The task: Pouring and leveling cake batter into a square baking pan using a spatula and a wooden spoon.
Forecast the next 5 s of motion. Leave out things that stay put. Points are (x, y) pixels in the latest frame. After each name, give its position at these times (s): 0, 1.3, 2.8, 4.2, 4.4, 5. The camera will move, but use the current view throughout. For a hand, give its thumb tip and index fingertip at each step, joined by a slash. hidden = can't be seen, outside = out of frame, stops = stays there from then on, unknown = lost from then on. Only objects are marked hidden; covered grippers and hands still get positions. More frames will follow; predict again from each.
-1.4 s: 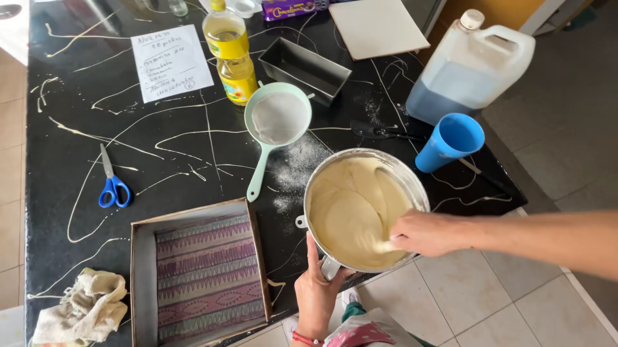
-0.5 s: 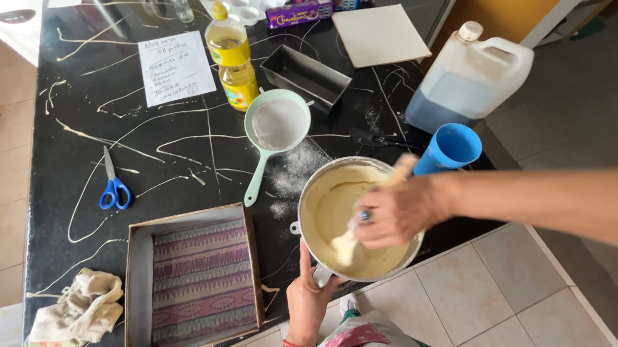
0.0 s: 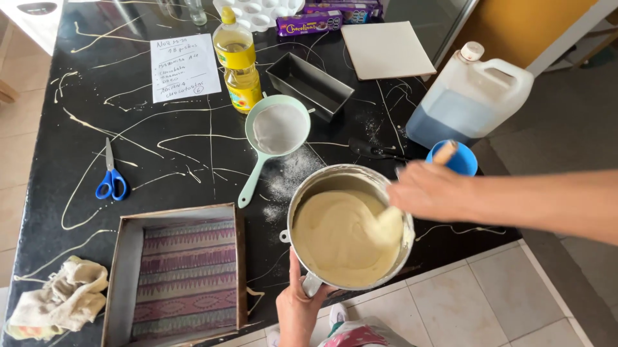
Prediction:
red spatula with wooden handle: (413, 191) (395, 163) (398, 213) (378, 222) (360, 212) (374, 255)
right hand: (401, 192)/(402, 189) (392, 176)/(398, 178) (382, 227)/(375, 224) (364, 241)/(359, 227) (355, 228)/(356, 219) (357, 248)/(367, 262)

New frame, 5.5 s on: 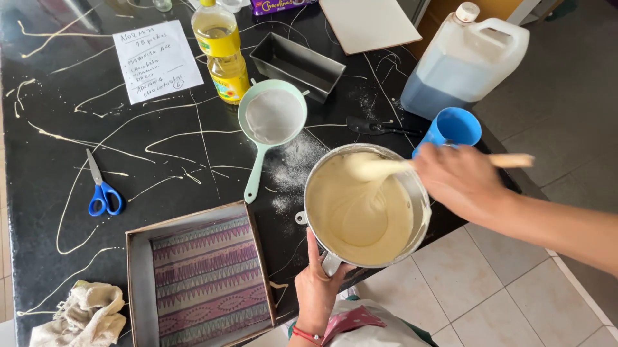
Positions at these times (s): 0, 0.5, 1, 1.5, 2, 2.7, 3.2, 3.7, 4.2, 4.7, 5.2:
red spatula with wooden handle: (436, 164) (414, 196) (343, 140) (432, 194) (404, 144) (404, 133) (425, 190) (478, 206) (422, 179) (379, 184) (398, 230)
right hand: (435, 171)/(436, 170) (401, 217)/(406, 212) (339, 169)/(344, 166) (423, 201)/(420, 195) (392, 161)/(397, 159) (399, 143)/(402, 145) (415, 201)/(428, 199) (473, 210)/(477, 214) (420, 185)/(420, 183) (376, 201)/(376, 195) (377, 226)/(383, 240)

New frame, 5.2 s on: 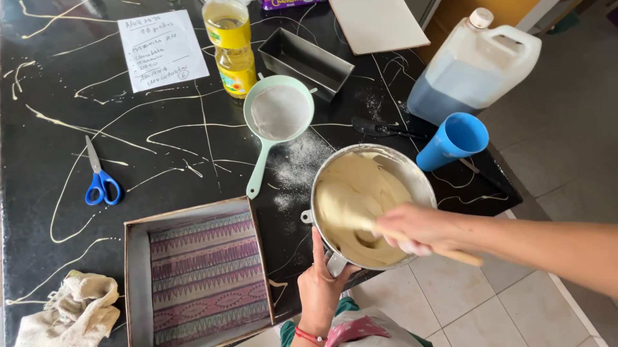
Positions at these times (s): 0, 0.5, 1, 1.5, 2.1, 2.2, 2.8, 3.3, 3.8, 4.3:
red spatula with wooden handle: (401, 234) (433, 188) (426, 213) (408, 212) (408, 198) (417, 200) (385, 138) (370, 180) (465, 201) (379, 187)
left hand: (359, 268)/(311, 228) (356, 269)/(308, 229) (354, 268)/(306, 228) (355, 267)/(307, 228) (352, 270)/(306, 230) (350, 272)/(306, 230) (348, 272)/(303, 232) (346, 271)/(300, 227) (353, 268)/(307, 223) (353, 268)/(305, 228)
right hand: (380, 229)/(384, 244) (425, 200)/(421, 196) (433, 225)/(430, 224) (398, 205)/(396, 216) (395, 214)/(400, 214) (406, 224)/(415, 220) (373, 161)/(379, 157) (374, 193)/(377, 194) (457, 213)/(463, 212) (371, 208)/(367, 196)

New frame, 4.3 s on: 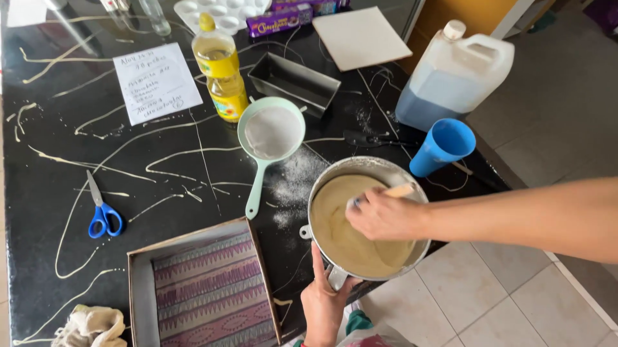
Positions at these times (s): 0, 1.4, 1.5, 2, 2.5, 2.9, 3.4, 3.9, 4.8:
red spatula with wooden handle: (377, 198) (399, 199) (421, 204) (397, 196) (400, 195) (355, 202) (450, 216) (386, 199) (438, 194)
right hand: (371, 219)/(366, 208) (387, 210)/(393, 208) (418, 223)/(422, 221) (394, 201)/(396, 203) (379, 206)/(386, 209) (363, 215)/(360, 219) (448, 226)/(453, 223) (375, 226)/(368, 219) (429, 203)/(429, 194)

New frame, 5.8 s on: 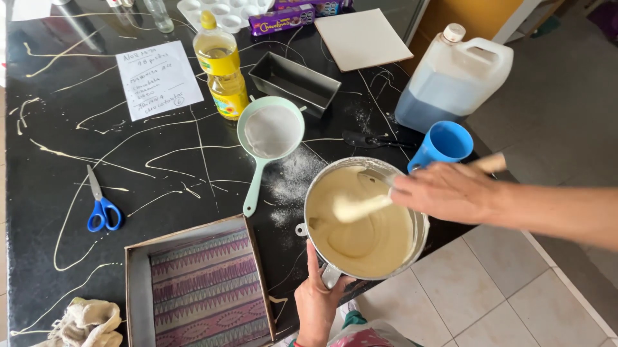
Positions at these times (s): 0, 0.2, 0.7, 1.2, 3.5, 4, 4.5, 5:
metal pot with handle: (366, 218) (369, 218) (363, 219) (358, 215) (370, 207) (372, 221) (358, 216) (224, 257)
red spatula with wooden handle: (418, 188) (364, 205) (435, 199) (483, 224) (426, 190) (437, 203) (437, 164) (249, 183)
left hand: (353, 280)/(305, 240) (355, 280)/(307, 240) (351, 281)/(302, 240) (343, 275)/(296, 237) (348, 289)/(322, 280) (296, 240)/(307, 258) (243, 222)/(256, 246) (53, 248)/(63, 282)
right hand: (403, 192)/(408, 191) (364, 224)/(369, 227) (430, 212)/(434, 212) (481, 236)/(470, 232) (441, 194)/(435, 182) (466, 193)/(457, 180) (423, 177)/(423, 167) (221, 199)/(218, 189)

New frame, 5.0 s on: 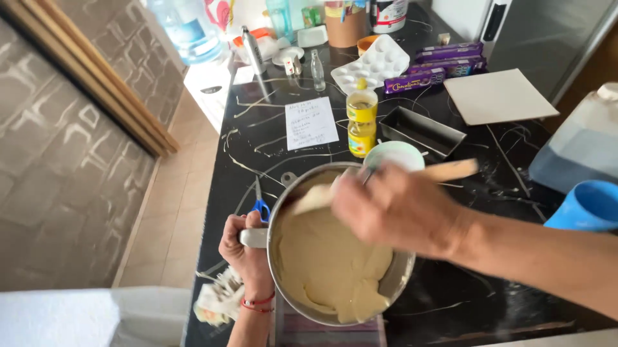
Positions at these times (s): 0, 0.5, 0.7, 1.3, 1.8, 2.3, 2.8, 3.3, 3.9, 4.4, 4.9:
metal pot with handle: (343, 244) (314, 230) (313, 225) (308, 208) (303, 209) (303, 204) (300, 203) (299, 204) (303, 201) (301, 198) (301, 192)
red spatula with wooden handle: (381, 185) (320, 201) (340, 185) (339, 175) (332, 197) (324, 199) (328, 204) (338, 212) (345, 203) (359, 162) (372, 170)
left hand: (254, 213)/(254, 235) (233, 195)/(228, 219) (235, 194)/(228, 217) (243, 167)/(230, 185) (241, 165)/(226, 182) (237, 164)/(223, 182) (236, 163)/(222, 181) (236, 164)/(222, 182) (235, 161)/(222, 182) (234, 161)/(220, 183) (232, 160)/(217, 184)
right hand: (363, 192)/(363, 186) (315, 205)/(321, 198) (336, 196)/(338, 188) (330, 167)/(335, 170) (323, 190)/(336, 188) (323, 192)/(332, 189) (327, 201)/(331, 193) (337, 205)/(346, 201) (348, 198)/(348, 198) (337, 177)/(343, 177) (357, 177)/(363, 175)

